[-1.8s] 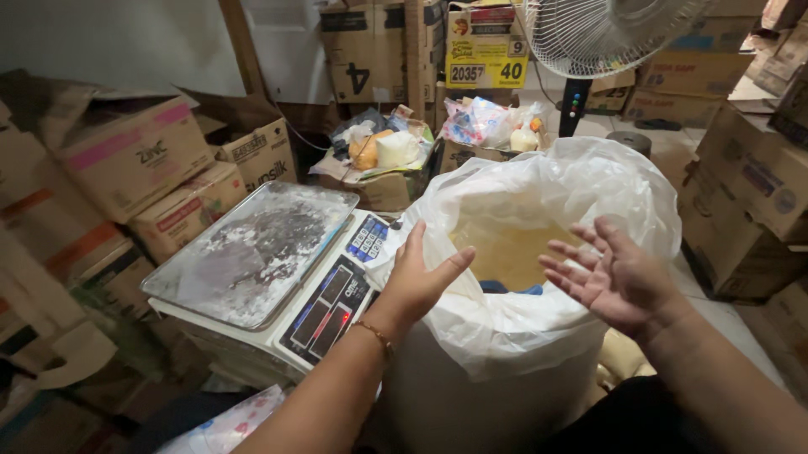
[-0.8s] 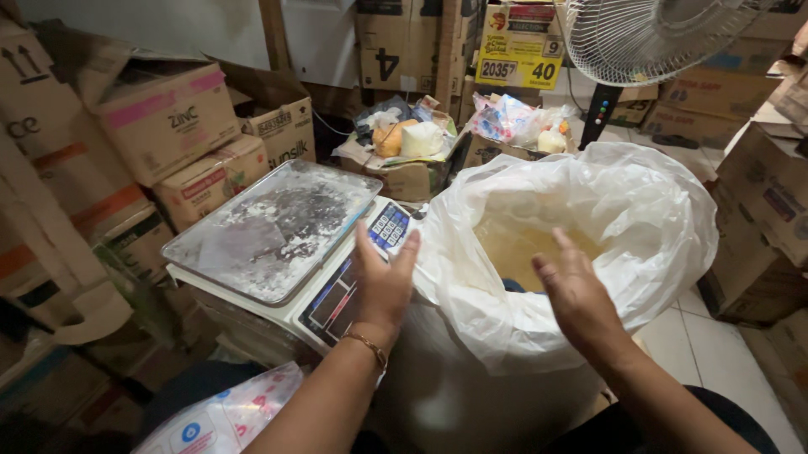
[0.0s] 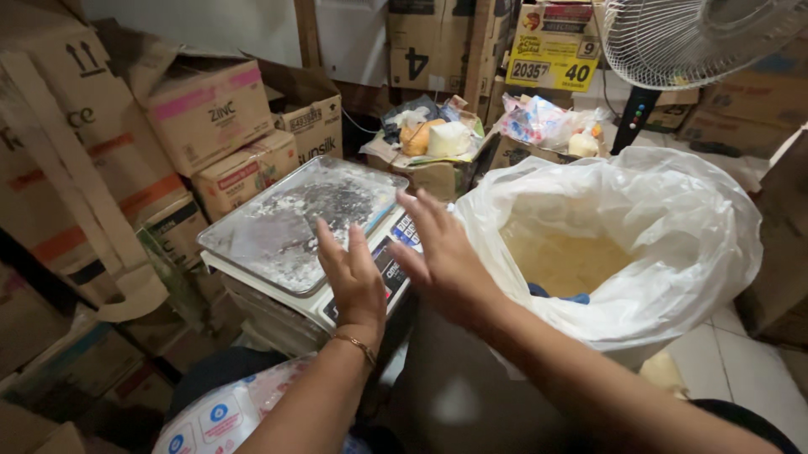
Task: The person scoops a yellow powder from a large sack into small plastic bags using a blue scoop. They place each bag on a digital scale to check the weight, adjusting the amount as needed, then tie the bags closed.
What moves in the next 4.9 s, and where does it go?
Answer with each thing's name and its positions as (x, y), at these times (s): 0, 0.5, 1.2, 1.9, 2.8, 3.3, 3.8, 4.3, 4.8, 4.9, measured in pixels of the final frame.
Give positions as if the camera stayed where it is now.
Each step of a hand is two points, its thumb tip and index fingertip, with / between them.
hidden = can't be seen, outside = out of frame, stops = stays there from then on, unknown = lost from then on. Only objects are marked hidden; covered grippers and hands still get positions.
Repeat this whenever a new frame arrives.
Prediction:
small clear plastic bag: (271, 236) (271, 236) (271, 236) (262, 244) (417, 232) (484, 247) (524, 271) (502, 256) (514, 263) (514, 267)
left hand: (356, 229)/(321, 219) (426, 254)/(384, 233) (561, 230)/(495, 160) (267, 250)/(246, 237) (413, 224)/(417, 225) (447, 231)/(447, 237) (508, 248)/(502, 254) (498, 247)/(498, 258) (502, 258)/(496, 250) (504, 250)/(500, 246)
right hand: (399, 247)/(411, 196) (512, 279)/(529, 242) (568, 172)/(582, 158) (415, 306)/(404, 312) (473, 233)/(440, 247) (541, 239)/(538, 244) (544, 240)/(537, 240) (502, 266)/(512, 272) (521, 258)/(530, 249) (514, 265)/(524, 250)

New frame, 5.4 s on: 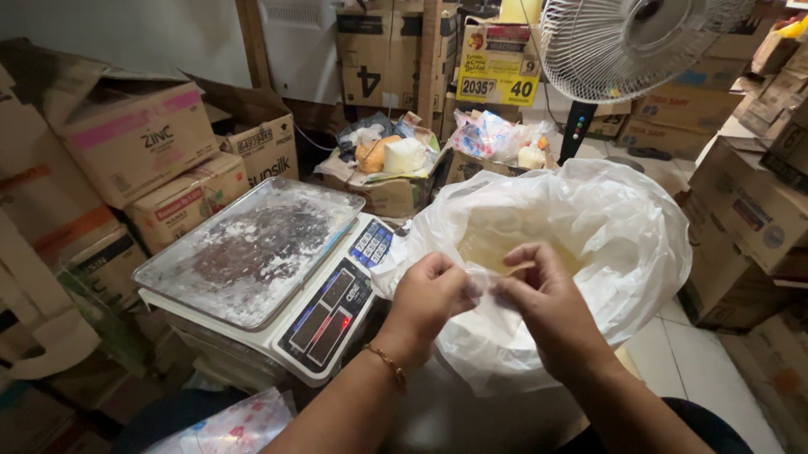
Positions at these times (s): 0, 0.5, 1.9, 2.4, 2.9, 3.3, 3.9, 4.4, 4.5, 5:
small clear plastic bag: (486, 309) (458, 304) (415, 309) (425, 320) (416, 312) (424, 305) (415, 288) (420, 288) (419, 289) (405, 282)
clear plastic scooping cup: hidden hidden hidden hidden (490, 274) (487, 245) (523, 267) (530, 278) (528, 281) (509, 284)
left hand: (465, 279)/(463, 281) (444, 280)/(442, 267) (370, 283)/(385, 277) (373, 290)/(390, 288) (364, 290)/(381, 282) (369, 287)/(387, 279) (364, 287)/(378, 250) (376, 274)/(391, 254) (374, 277)/(391, 257) (360, 279)/(376, 253)
right hand: (499, 281)/(501, 261) (485, 321)/(460, 310) (524, 271)/(521, 264) (469, 261)/(460, 235) (494, 288)/(495, 260) (474, 247)/(488, 214) (509, 264)/(509, 227) (510, 273)/(511, 246) (509, 270)/(513, 245) (508, 259)/(503, 255)

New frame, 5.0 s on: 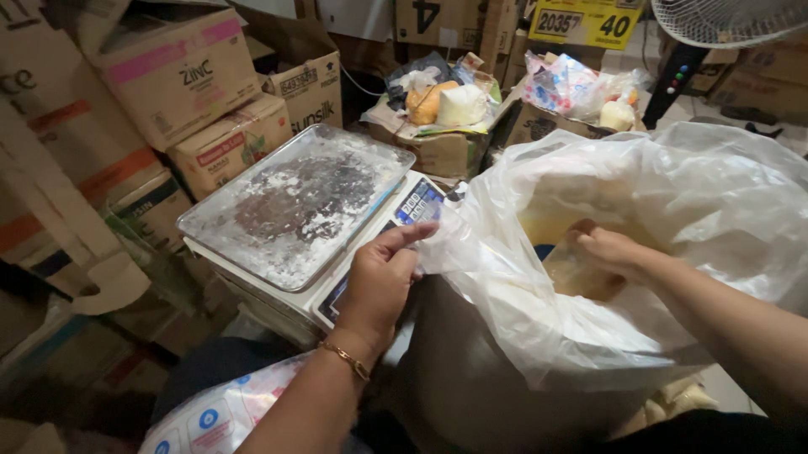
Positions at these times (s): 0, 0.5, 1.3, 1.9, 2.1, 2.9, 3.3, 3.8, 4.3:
small clear plastic bag: (470, 265) (485, 259) (484, 275) (576, 256) (582, 248) (580, 255) (577, 256) (565, 252) (558, 246)
clear plastic scooping cup: (574, 265) (559, 261) (561, 234) (692, 203) (713, 210) (736, 201) (729, 180) (725, 176) (624, 262)
left hand: (417, 257)/(437, 228) (427, 260)/(447, 235) (417, 246)/(438, 218) (568, 216)/(573, 207) (574, 211)/(580, 209) (610, 206)/(609, 216) (605, 202)/(605, 210) (585, 207)/(584, 195) (576, 202)/(578, 184)
right hand: (578, 237)/(570, 231) (542, 262)/(549, 236) (554, 258)/(548, 258) (724, 231)/(699, 212) (763, 238)/(760, 197) (742, 222)/(778, 163) (734, 192)/(759, 113) (726, 210)/(766, 119) (643, 288)/(644, 220)

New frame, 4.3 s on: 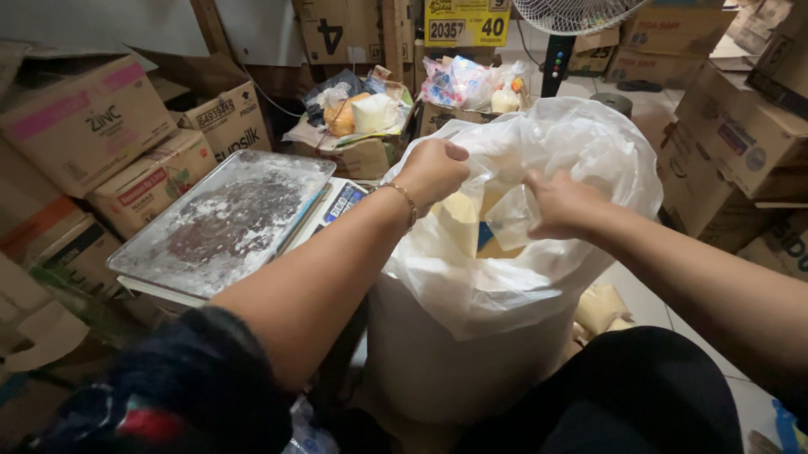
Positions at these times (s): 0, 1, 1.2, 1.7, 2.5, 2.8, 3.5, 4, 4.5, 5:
small clear plastic bag: (460, 214) (431, 227) (433, 229) (437, 224) (449, 217) (456, 220) (516, 149) (322, 135) (233, 198) (251, 217)
clear plastic scooping cup: (514, 217) (477, 204) (488, 177) (485, 145) (506, 238) stops
left hand: (463, 173)/(466, 158) (416, 202)/(420, 180) (424, 186)/(431, 170) (433, 173)/(441, 174) (451, 169)/(459, 168) (461, 166)/(463, 171) (476, 229)/(466, 196) (358, 183)/(296, 134) (223, 233)/(203, 198) (240, 242)/(204, 191)
right hand: (535, 236)/(527, 180) (503, 233)/(488, 221) (493, 191)/(498, 190) (488, 195)/(493, 179) (494, 183)/(475, 165) (498, 181)/(495, 172) (517, 99)/(527, 118) (315, 65)/(333, 83) (248, 171)/(250, 186) (282, 189)/(288, 199)

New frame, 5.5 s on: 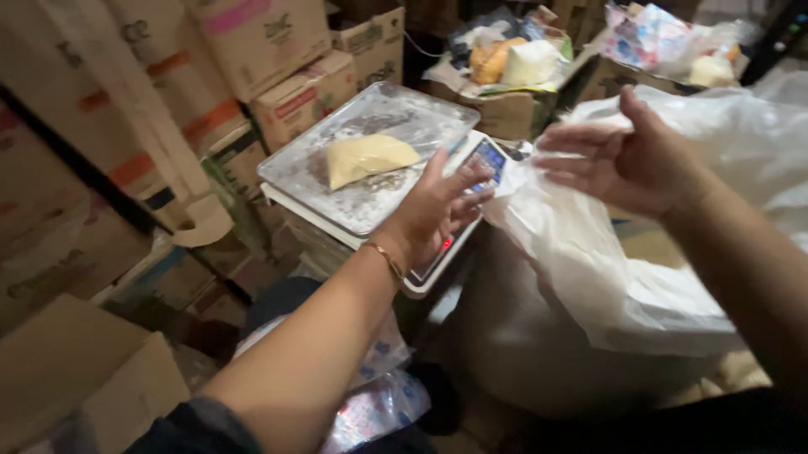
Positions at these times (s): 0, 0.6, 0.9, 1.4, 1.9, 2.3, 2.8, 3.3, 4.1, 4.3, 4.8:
small clear plastic bag: (370, 158) (370, 158) (370, 158) (370, 158) (370, 158) (370, 158) (414, 110) (652, 160) (659, 235) (638, 244) (638, 263)
clear plastic scooping cup: (650, 246) (650, 246) (659, 246) (652, 241) (666, 241) stops
left hand: (478, 174)/(452, 144) (479, 204)/(454, 193) (499, 273)/(478, 260) (493, 284)/(477, 273) (478, 249)/(467, 239) (444, 242)/(447, 234) (419, 207)/(415, 192) (647, 67)/(633, 54) (652, 166)/(637, 166) (668, 175)/(658, 172) (690, 251)/(692, 210)
right hand: (610, 99)/(552, 144) (656, 226)/(662, 225) (652, 220)/(658, 218) (657, 219)/(665, 212) (557, 134)/(547, 100) (433, 126)/(439, 137) (404, 35)/(413, 53) (673, 57)/(678, 84) (729, 198)/(745, 164) (674, 219)/(664, 175) (640, 203)/(642, 203)

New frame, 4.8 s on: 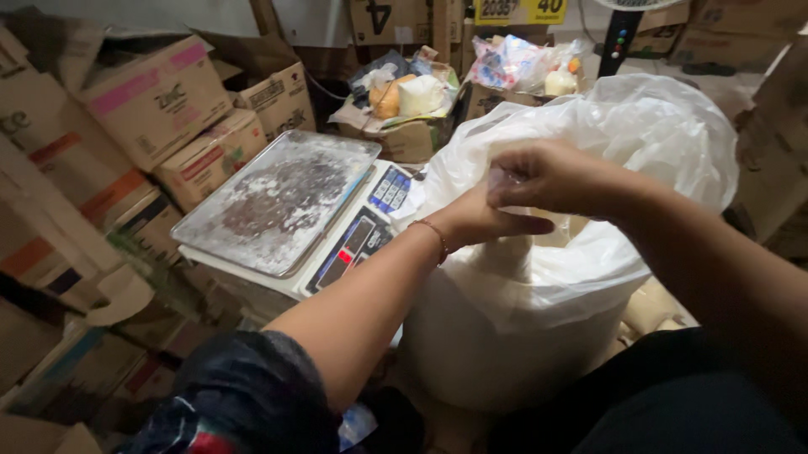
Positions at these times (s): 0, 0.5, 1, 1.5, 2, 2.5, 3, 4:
small clear plastic bag: (508, 246) (526, 222) (547, 213) (521, 214) (524, 222) (514, 230) (504, 245) (552, 207)
left hand: (544, 228)/(544, 195) (532, 174)/(529, 195) (570, 135)/(584, 149) (525, 208)/(532, 215) (531, 137)/(536, 137) (546, 192)/(540, 206) (536, 195)/(521, 219) (549, 134)/(544, 153)
right hand: (502, 197)/(505, 197) (552, 156)/(545, 161) (529, 185)/(526, 167) (483, 226)/(481, 218) (517, 163)/(513, 148) (535, 150)/(539, 177) (542, 202)/(543, 190) (565, 144)/(556, 136)

